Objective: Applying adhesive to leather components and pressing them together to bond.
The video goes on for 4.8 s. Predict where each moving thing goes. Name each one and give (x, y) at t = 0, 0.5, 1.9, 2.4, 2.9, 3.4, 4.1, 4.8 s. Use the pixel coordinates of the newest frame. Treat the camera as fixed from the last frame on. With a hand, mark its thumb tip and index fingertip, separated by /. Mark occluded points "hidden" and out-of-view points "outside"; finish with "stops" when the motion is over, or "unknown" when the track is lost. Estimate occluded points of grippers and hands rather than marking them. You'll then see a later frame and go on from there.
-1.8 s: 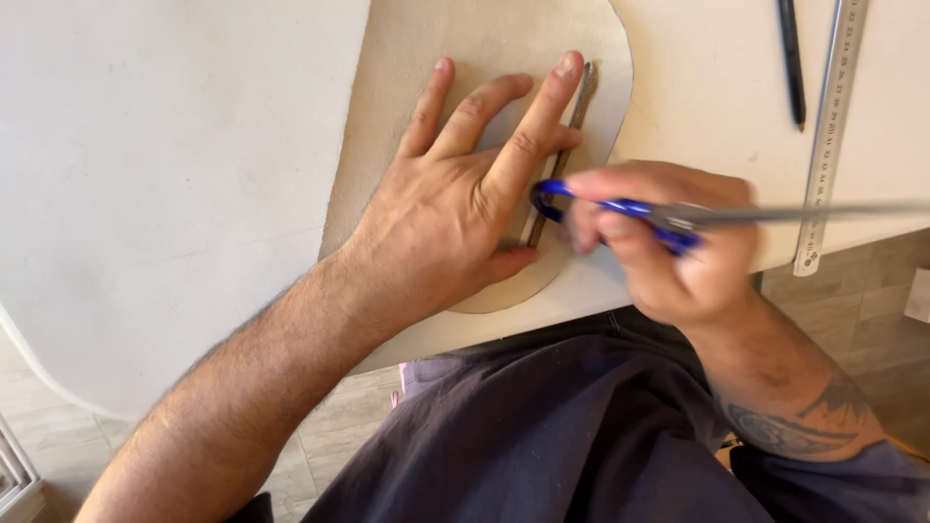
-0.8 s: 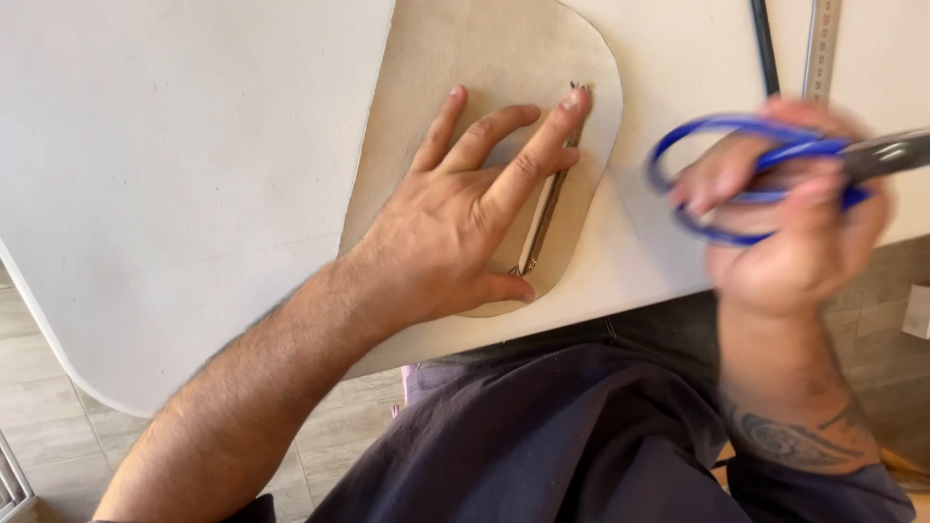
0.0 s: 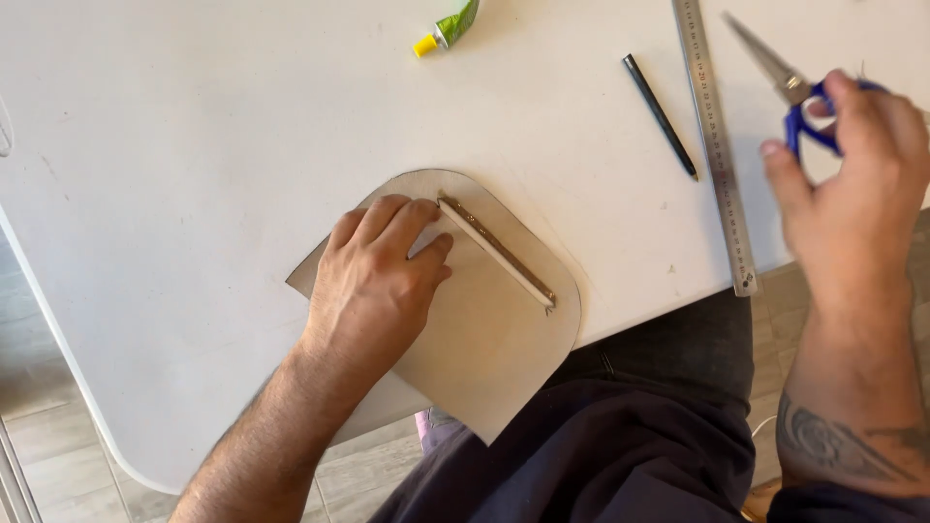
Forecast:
beige leather panel with slot: (448, 302) (498, 274) (511, 241) (511, 241) (511, 241) (511, 241) (524, 234) (547, 210)
green glue tube: (458, 23) (458, 23) (571, 313) (598, 296) (564, 324) (582, 308) (614, 174) (527, 230)
yellow glue cap: (424, 46) (424, 46) hidden (524, 317) (483, 303) (451, 270) (416, 233) hidden
left hand: (439, 263)/(438, 242) (454, 255)/(448, 227) (502, 301)/(500, 296) (536, 336)/(502, 328) (502, 319)/(473, 299) (499, 298)/(504, 292) (403, 204)/(399, 249) (462, 286)/(443, 234)
right hand: (767, 139)/(829, 82) (784, 128)/(816, 86) (611, 301)/(571, 291) (564, 297)/(531, 291) (517, 314)/(518, 285) (529, 306)/(520, 276) (565, 182)/(554, 175) (492, 248)/(487, 220)

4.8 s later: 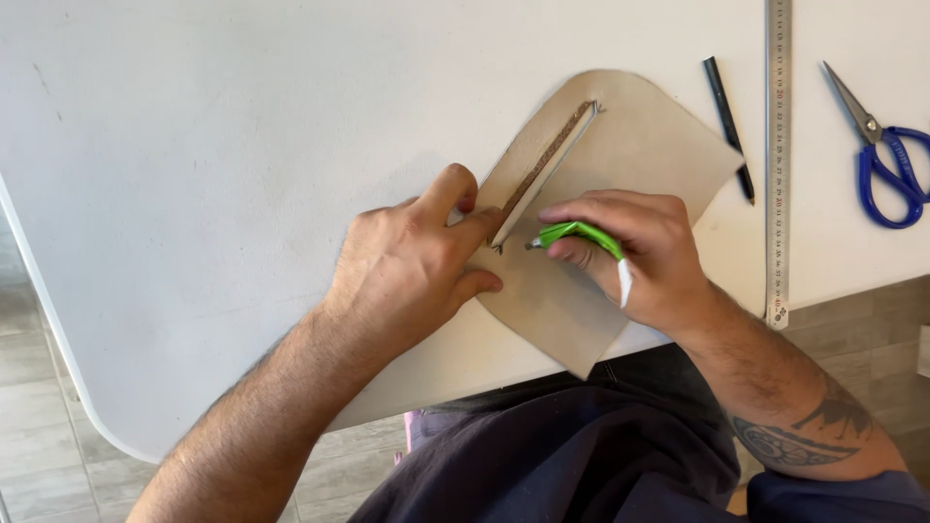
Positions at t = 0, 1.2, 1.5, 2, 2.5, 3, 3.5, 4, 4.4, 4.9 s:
beige leather panel with slot: (599, 215) (586, 199) (587, 200) (585, 201) (586, 197) (585, 199) (588, 199) (585, 206) (587, 211) (590, 216)
green glue tube: (593, 238) (544, 268) (544, 268) (543, 258) (544, 266) (551, 260) (558, 253) (548, 255) (573, 216) (586, 197)
left hand: (495, 283)/(486, 224) (504, 292)/(467, 241) (503, 293)/(466, 241) (504, 295)/(466, 241) (503, 295)/(464, 241) (504, 296)/(465, 242) (504, 299)/(465, 243) (503, 300)/(466, 245) (502, 297)/(466, 245) (501, 299)/(472, 233)
right hand: (545, 250)/(543, 218) (507, 255)/(506, 236) (508, 255)/(508, 237) (507, 244)/(507, 231) (503, 258)/(507, 239) (511, 248)/(517, 227) (526, 220)/(524, 212) (526, 242)/(522, 218) (540, 221)/(531, 201) (557, 190)/(549, 180)

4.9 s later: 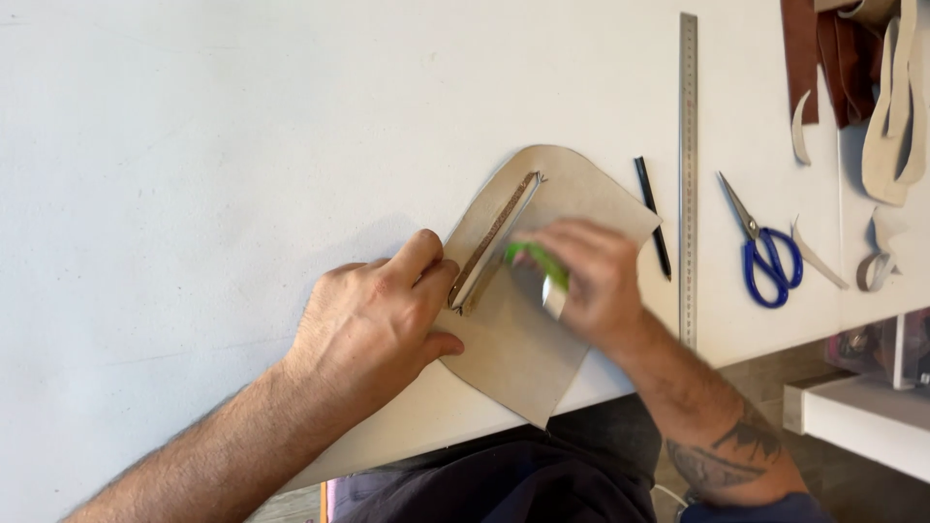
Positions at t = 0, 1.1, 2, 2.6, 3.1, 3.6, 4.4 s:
green glue tube: (543, 263) (595, 179) (591, 179) (572, 202) (563, 214) (559, 226) (574, 190)
right hand: (517, 254)/(510, 244) (566, 170)/(564, 178) (571, 162)/(564, 176) (541, 191)/(541, 189) (538, 209)/(526, 207) (529, 220)/(524, 217) (548, 177)/(547, 187)

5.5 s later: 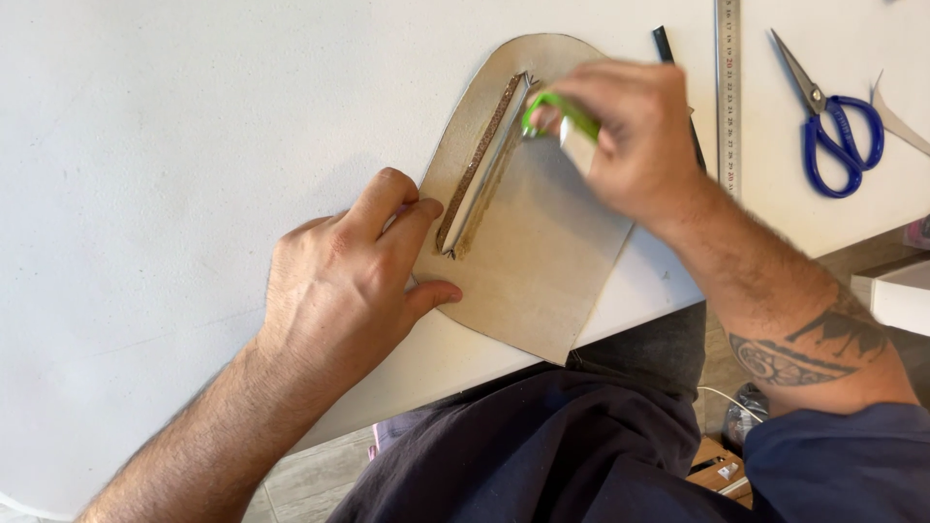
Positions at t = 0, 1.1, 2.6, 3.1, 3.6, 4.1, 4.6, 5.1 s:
green glue tube: (567, 115) (497, 261) (775, 269) (693, 350) (614, 317) (632, 303) (627, 287) (898, 62)
yellow glue cap: hidden hidden (374, 225) (401, 239) (428, 254) (439, 254) (449, 254) (765, 54)
left hand: (456, 301)/(422, 217) (457, 301)/(418, 230) (383, 262)/(452, 212) (408, 212)/(416, 210) (417, 235)/(451, 214) (483, 282)/(488, 254) (477, 261)/(471, 275) (433, 225)/(450, 220)
right hand: (525, 104)/(531, 108) (461, 261)/(465, 238) (703, 249)/(649, 221) (574, 307)/(555, 259) (519, 280)/(522, 247) (509, 268)/(501, 263) (517, 259)/(517, 246) (819, 59)/(844, 42)

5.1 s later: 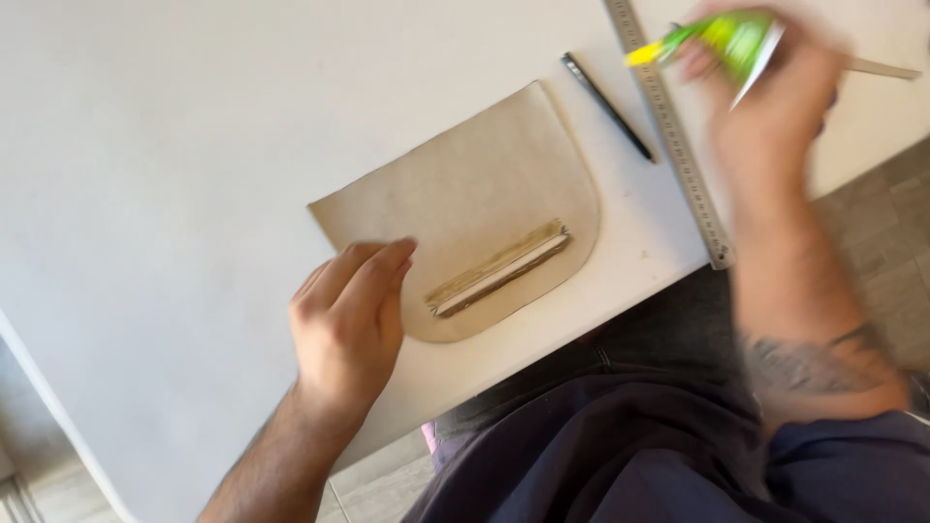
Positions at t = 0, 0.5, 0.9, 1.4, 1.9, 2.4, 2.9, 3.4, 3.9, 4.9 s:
green glue tube: (719, 36) (730, 3) outside hidden hidden hidden hidden hidden hidden hidden
yellow glue cap: (642, 55) (694, 7) (694, 7) (694, 7) hidden hidden hidden hidden hidden hidden
left hand: (396, 256)/(406, 249) (405, 259)/(406, 246) (464, 268)/(446, 227) (543, 265)/(548, 192) (544, 243)/(540, 200) (543, 231)/(536, 199) (539, 228)/(536, 200) (510, 218)/(527, 218) (539, 232)/(526, 222) (520, 226)/(520, 220)

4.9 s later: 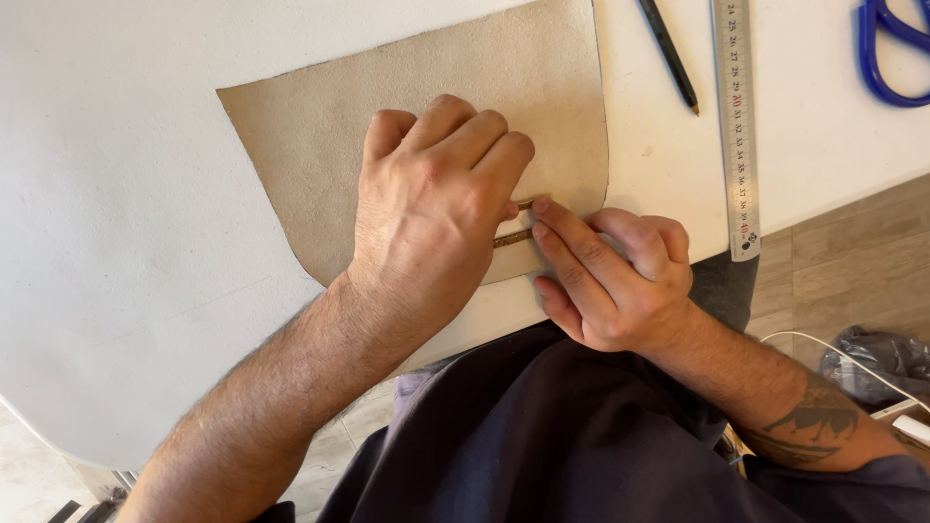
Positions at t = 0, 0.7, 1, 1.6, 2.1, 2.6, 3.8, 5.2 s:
left hand: (497, 191)/(494, 190) (513, 280)/(502, 279) (560, 294)/(520, 238) (529, 288)/(515, 274) (528, 317)/(484, 287) (534, 305)/(484, 272) (526, 335)/(462, 283) (497, 350)/(442, 326)
right hand: (538, 280)/(537, 220) (534, 284)/(541, 220) (533, 287)/(539, 214) (546, 266)/(547, 228) (522, 269)/(530, 221) (521, 272)/(533, 222) (504, 292)/(505, 233) (487, 284)/(472, 242)

